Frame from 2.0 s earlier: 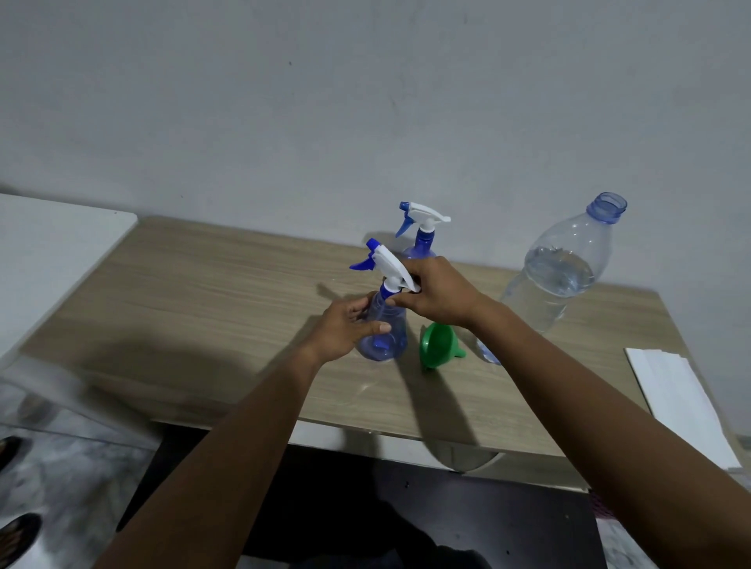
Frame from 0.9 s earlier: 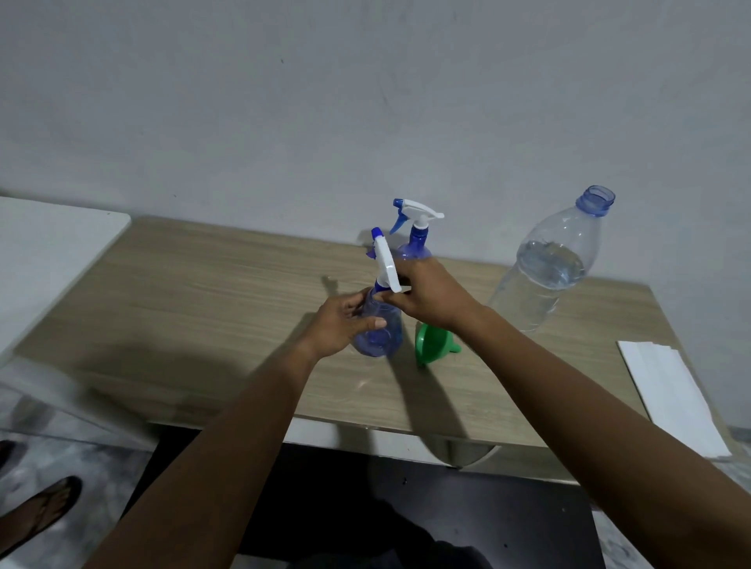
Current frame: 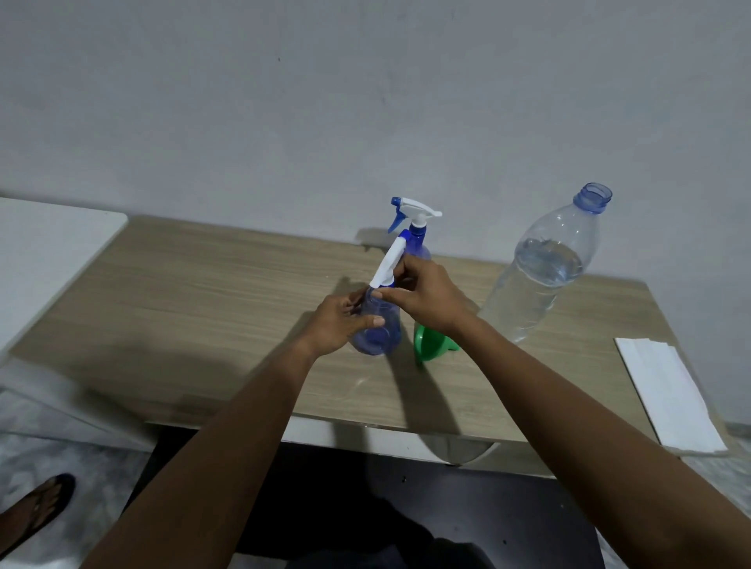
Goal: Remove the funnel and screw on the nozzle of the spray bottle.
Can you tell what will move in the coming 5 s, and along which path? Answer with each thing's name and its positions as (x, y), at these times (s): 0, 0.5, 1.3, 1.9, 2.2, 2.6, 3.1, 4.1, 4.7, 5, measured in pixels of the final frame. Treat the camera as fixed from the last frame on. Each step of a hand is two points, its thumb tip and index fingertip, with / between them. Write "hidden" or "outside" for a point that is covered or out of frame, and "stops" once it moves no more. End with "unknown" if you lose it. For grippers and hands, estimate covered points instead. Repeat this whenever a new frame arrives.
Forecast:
right hand: (376, 295)/(393, 287) (387, 292)/(383, 276) (390, 295)/(386, 276) (389, 300)/(392, 280) (388, 294)/(380, 280) (387, 296)/(385, 278) (378, 300)/(391, 286) (393, 299)/(390, 277) (387, 297)/(387, 282) (378, 311)/(394, 288)

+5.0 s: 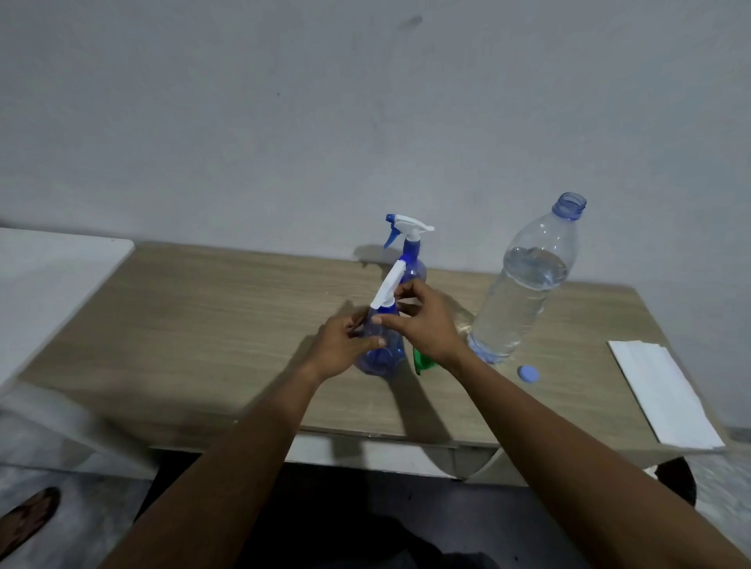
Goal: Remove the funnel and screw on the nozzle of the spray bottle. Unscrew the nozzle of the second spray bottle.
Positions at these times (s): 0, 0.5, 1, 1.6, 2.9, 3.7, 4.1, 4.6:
tall conical blue spray bottle: (380, 346) (360, 395) (344, 428) (345, 422) (363, 261) (362, 252) stops
white spray nozzle with dark blue trigger: (390, 285) (370, 308) (348, 339) (346, 332) (360, 202) stops
small round blue spray bottle: (412, 267) (412, 267) (412, 267) (412, 267) (404, 275) (408, 283) (386, 331) (384, 377)
white spray nozzle with light blue trigger: (408, 226) (408, 226) (408, 226) (408, 226) (409, 227) (422, 230) (394, 273) (388, 329)
left hand: (382, 345)/(380, 316) (361, 387)/(362, 371) (344, 409)/(338, 406) (341, 400)/(337, 399) (377, 259)/(361, 253) (379, 257)/(347, 246) (379, 329)/(375, 306) (387, 387)/(382, 357)
right hand: (377, 320)/(391, 298) (359, 333)/(361, 317) (339, 355)/(339, 355) (337, 351)/(340, 350) (409, 245)/(421, 237) (411, 255)/(424, 246) (383, 305)/(399, 294) (383, 358)/(397, 352)

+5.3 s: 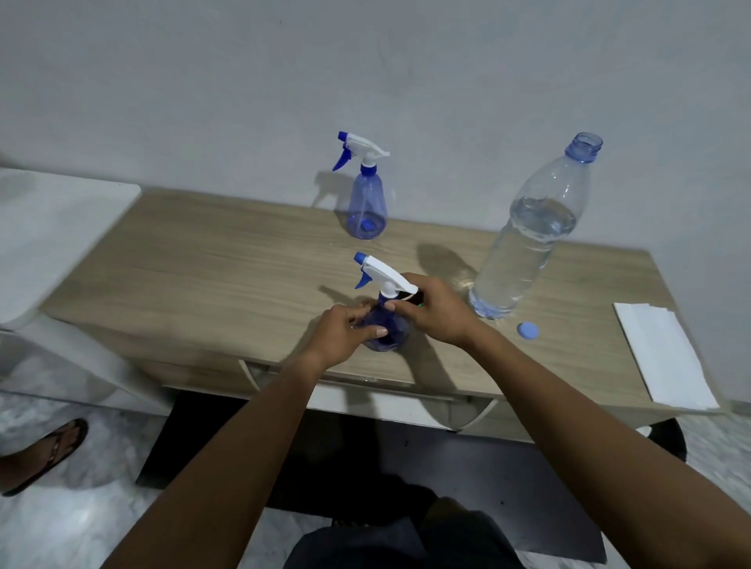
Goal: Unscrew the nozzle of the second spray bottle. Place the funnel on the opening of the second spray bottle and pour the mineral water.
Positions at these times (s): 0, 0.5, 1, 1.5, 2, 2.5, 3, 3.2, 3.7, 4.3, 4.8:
small round blue spray bottle: (385, 327) (383, 323) (380, 322) (380, 319) (379, 317) (379, 316) (379, 308) (379, 305) (378, 299) stops
white spray nozzle with light blue trigger: (386, 276) (384, 273) (382, 269) (382, 263) (379, 263) (380, 264) (386, 230) (399, 188) (404, 184) (393, 261) (395, 264)
left hand: (386, 332)/(384, 311) (380, 331)/(382, 306) (376, 327)/(386, 309) (380, 321)/(382, 313) (375, 320)/(382, 299) (374, 320)/(379, 295) (373, 313)/(378, 299) (377, 312)/(381, 302) (378, 303)/(380, 286) stops
right hand: (387, 307)/(384, 294) (388, 303)/(385, 294) (378, 296)/(384, 295) (371, 291)/(389, 292) (380, 296)/(378, 282) (378, 292)/(375, 285) (382, 266)/(379, 254) (389, 226)/(391, 213) (406, 215)/(409, 201) (406, 278)/(406, 268) (412, 285)/(423, 262)

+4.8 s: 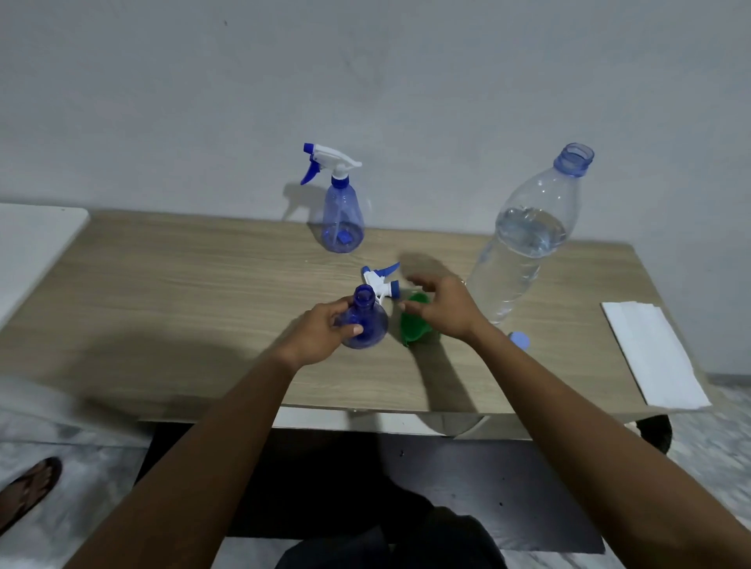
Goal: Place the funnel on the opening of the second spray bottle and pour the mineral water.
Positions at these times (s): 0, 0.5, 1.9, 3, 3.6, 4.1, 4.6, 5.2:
small round blue spray bottle: (363, 320) (365, 325) (399, 336) (412, 326) stops
green plastic funnel: (415, 319) (422, 323) (409, 287) (416, 278) stops
large clear mineral water bottle: (524, 238) (524, 238) (524, 238) (521, 247) (555, 235) (554, 294) (548, 340) (556, 351)
left hand: (363, 329)/(367, 303) (366, 334)/(372, 307) (400, 343)/(399, 323) (415, 333)/(402, 321) (412, 331)/(401, 320) stops
right hand: (399, 307)/(409, 279) (414, 352)/(425, 292) (409, 322)/(423, 266) (490, 251)/(559, 208) (533, 234)/(601, 186) (531, 292)/(562, 224) (527, 339)/(515, 276) (530, 342)/(505, 293)

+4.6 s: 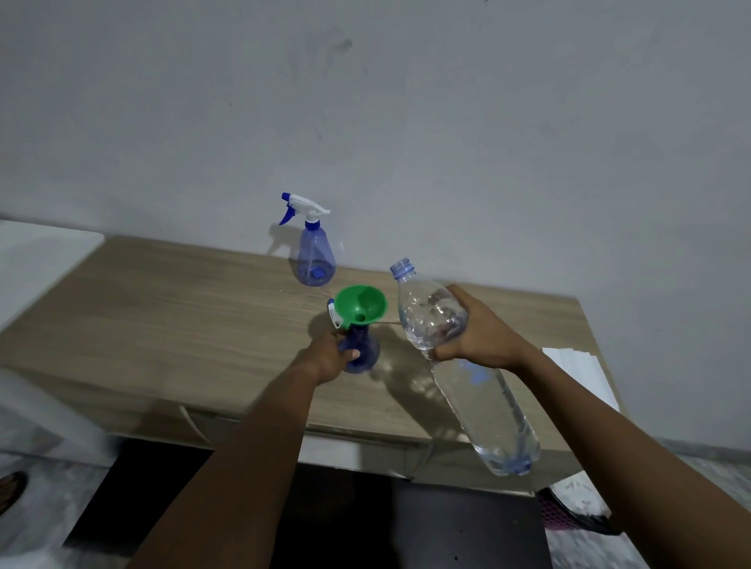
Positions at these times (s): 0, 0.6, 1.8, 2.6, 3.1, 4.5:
large clear mineral water bottle: (460, 364) (469, 375) (482, 376) (484, 380) (485, 380) (485, 276)
right hand: (435, 358)/(429, 305) (439, 362)/(425, 321) (438, 364)/(425, 329) (440, 369)/(424, 334) (440, 370)/(424, 334) (457, 275)/(511, 243)

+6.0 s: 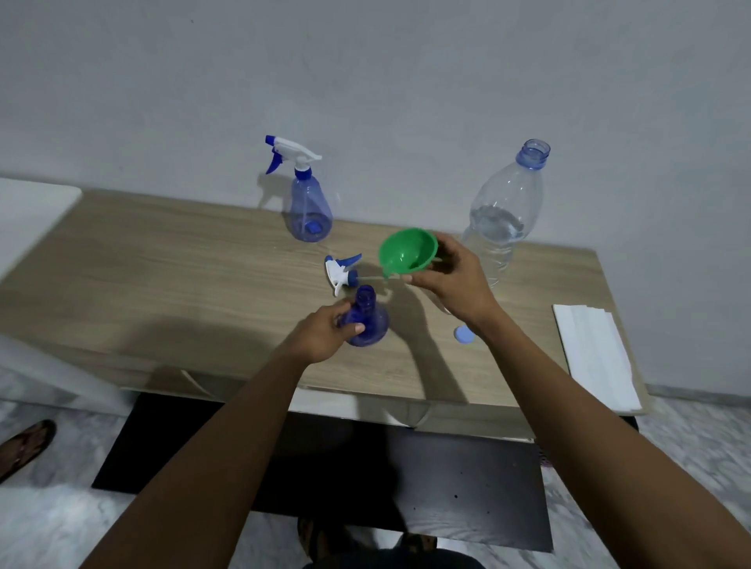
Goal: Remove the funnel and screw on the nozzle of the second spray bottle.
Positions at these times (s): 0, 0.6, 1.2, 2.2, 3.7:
small round blue spray bottle: (365, 320) (363, 317) (363, 317) (336, 319) (330, 319)
white spray nozzle with light blue trigger: (340, 273) (340, 273) (340, 273) (340, 270) (349, 184)
green plastic funnel: (407, 251) (414, 316) stops
left hand: (364, 328)/(366, 307) (361, 325)/(362, 306) (359, 325)/(363, 310) (329, 331)/(331, 304) (325, 327)/(330, 302)
right hand: (405, 284)/(418, 243) (409, 340)/(422, 292) (446, 338)/(460, 319) (343, 284)/(350, 268) (338, 225)/(337, 201)

